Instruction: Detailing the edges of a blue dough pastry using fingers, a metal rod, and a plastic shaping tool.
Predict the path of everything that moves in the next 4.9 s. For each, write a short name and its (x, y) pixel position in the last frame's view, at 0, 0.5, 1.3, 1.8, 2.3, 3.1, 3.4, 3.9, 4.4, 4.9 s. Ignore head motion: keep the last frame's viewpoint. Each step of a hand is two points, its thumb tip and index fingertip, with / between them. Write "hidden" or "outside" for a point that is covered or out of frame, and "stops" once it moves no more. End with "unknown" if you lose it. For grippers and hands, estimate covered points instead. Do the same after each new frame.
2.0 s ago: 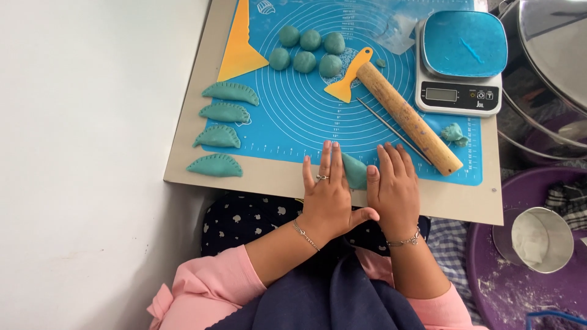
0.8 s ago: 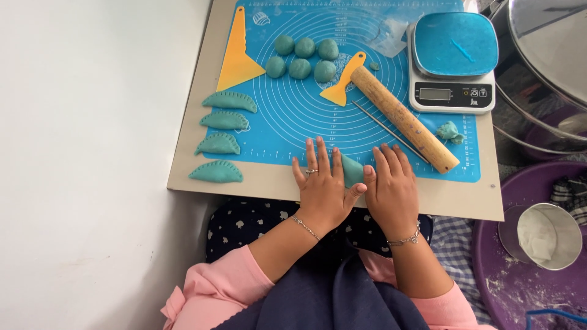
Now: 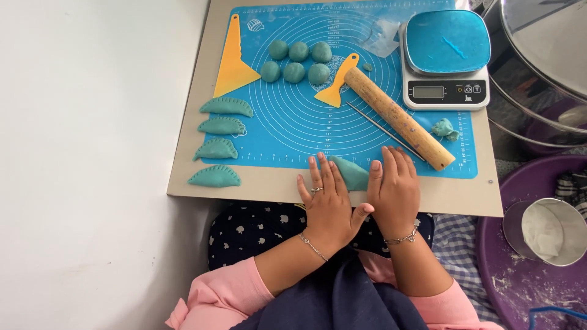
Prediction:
left hand: (378, 209)/(331, 164) (372, 196)/(334, 160) (345, 173)/(352, 147) (373, 203)/(341, 156) (364, 194)/(343, 154) (356, 189)/(348, 152) (357, 195)/(346, 155) (359, 211)/(348, 158) (367, 213)/(345, 161) (358, 212)/(338, 168)

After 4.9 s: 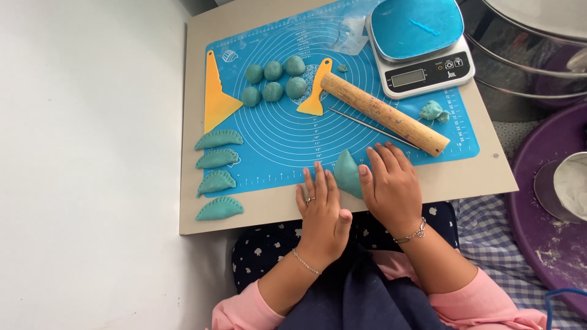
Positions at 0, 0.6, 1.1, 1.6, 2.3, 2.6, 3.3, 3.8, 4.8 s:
left hand: (354, 217)/(331, 174) (378, 211)/(335, 178) (383, 222)/(335, 178) (377, 211)/(339, 173) (381, 219)/(340, 179) (397, 227)/(339, 176) (399, 227)/(343, 179) (383, 217)/(341, 178) (403, 228)/(344, 182)
right hand: (360, 166)/(367, 150) (360, 166)/(367, 150) (361, 167)/(367, 150) (357, 175)/(356, 160) (375, 165)/(370, 151) stops

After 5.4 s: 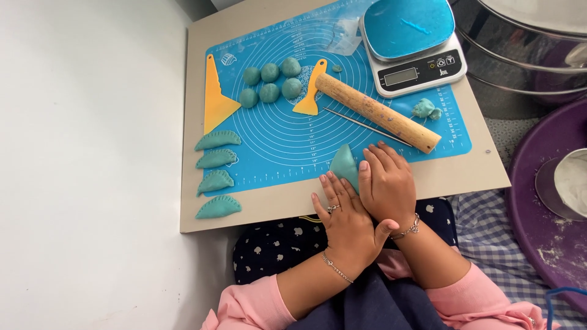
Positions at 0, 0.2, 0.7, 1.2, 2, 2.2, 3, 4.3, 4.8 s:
left hand: (400, 226)/(345, 183) (391, 227)/(345, 189) (348, 194)/(331, 168) (333, 171)/(337, 149) (331, 172)/(336, 148) (331, 171)/(336, 148) (331, 172)/(335, 149) (323, 172)/(326, 152) (324, 172)/(326, 152)
right hand: (363, 164)/(363, 151) (364, 164)/(364, 151) (370, 160)/(362, 151) (340, 184)/(353, 137) (345, 189)/(347, 146) (353, 185)/(364, 139) (363, 183)/(368, 142) (353, 191)/(354, 144) (346, 185)/(349, 144)

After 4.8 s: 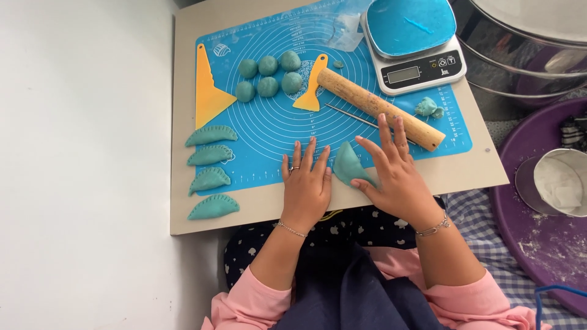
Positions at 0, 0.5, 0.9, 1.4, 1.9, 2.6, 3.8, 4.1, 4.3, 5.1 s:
uncrimped blue dough pastry: (349, 166) (349, 166) (345, 165) (345, 161) (347, 161) (351, 163) (331, 153) stops
left hand: (328, 169)/(329, 148) (328, 168)/(329, 148) (328, 168)/(330, 148) (328, 170)/(330, 149) (327, 170)/(330, 149) (327, 170)/(329, 149) (331, 188)/(322, 164) (341, 197)/(325, 165) (349, 198)/(327, 164) (348, 190)/(335, 166)
right hand: (351, 181)/(356, 139) (352, 179)/(367, 133) (341, 174)/(340, 143) (339, 170)/(344, 138) (340, 164)/(349, 135) (348, 179)/(363, 162) (331, 190)/(327, 167) (331, 189)/(327, 166) (337, 191)/(331, 167) (348, 184)/(342, 158)

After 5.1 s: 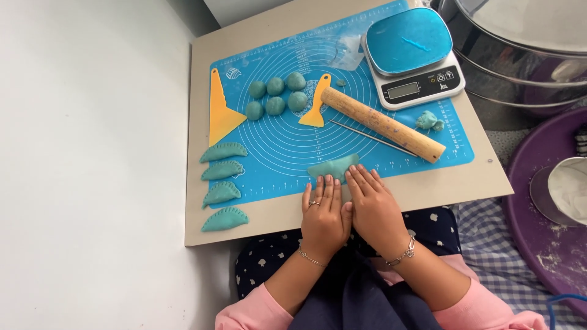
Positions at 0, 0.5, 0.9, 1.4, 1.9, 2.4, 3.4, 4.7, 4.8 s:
thin metal rod: (373, 138) (375, 138) (380, 149) (422, 174) (409, 184) (406, 187) (387, 157) (362, 156) (368, 155)
small yellow plastic scraper: (317, 103) (317, 103) (317, 103) (317, 103) (317, 103) (317, 103) (316, 102) (407, 158) (401, 156)
left hand: (351, 203)/(339, 181) (350, 203)/(333, 179) (351, 206)/(336, 182) (338, 212)/(335, 193) (345, 138)/(340, 144) (341, 169)/(351, 154) (330, 122)/(312, 113) (351, 156)/(335, 155) (348, 153)/(339, 153)
right hand: (352, 198)/(346, 173) (379, 163)/(372, 145) (385, 157)/(388, 153) (439, 205)/(423, 207) (441, 206)/(416, 202) (427, 208)/(406, 197) (397, 165)/(393, 158) (395, 158)/(410, 152) (389, 156)/(382, 163)

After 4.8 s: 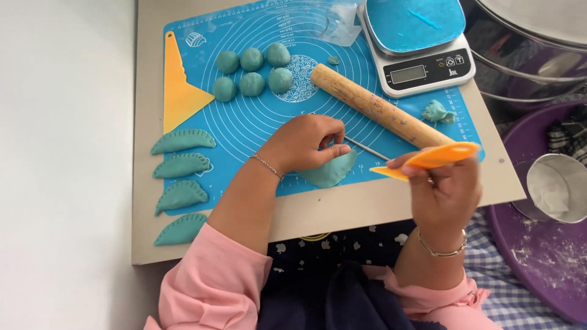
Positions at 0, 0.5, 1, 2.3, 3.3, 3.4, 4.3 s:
small yellow plastic scraper: (425, 159) (408, 137) (389, 145) (379, 147) (378, 153) stops
left hand: (349, 150)/(337, 149) (348, 144)/(354, 138) (350, 153)/(352, 148) stops
right hand: (408, 158)/(395, 165) (407, 139)/(412, 136) (387, 147)/(395, 141) (379, 150)/(384, 142) (374, 158)/(381, 144) stops

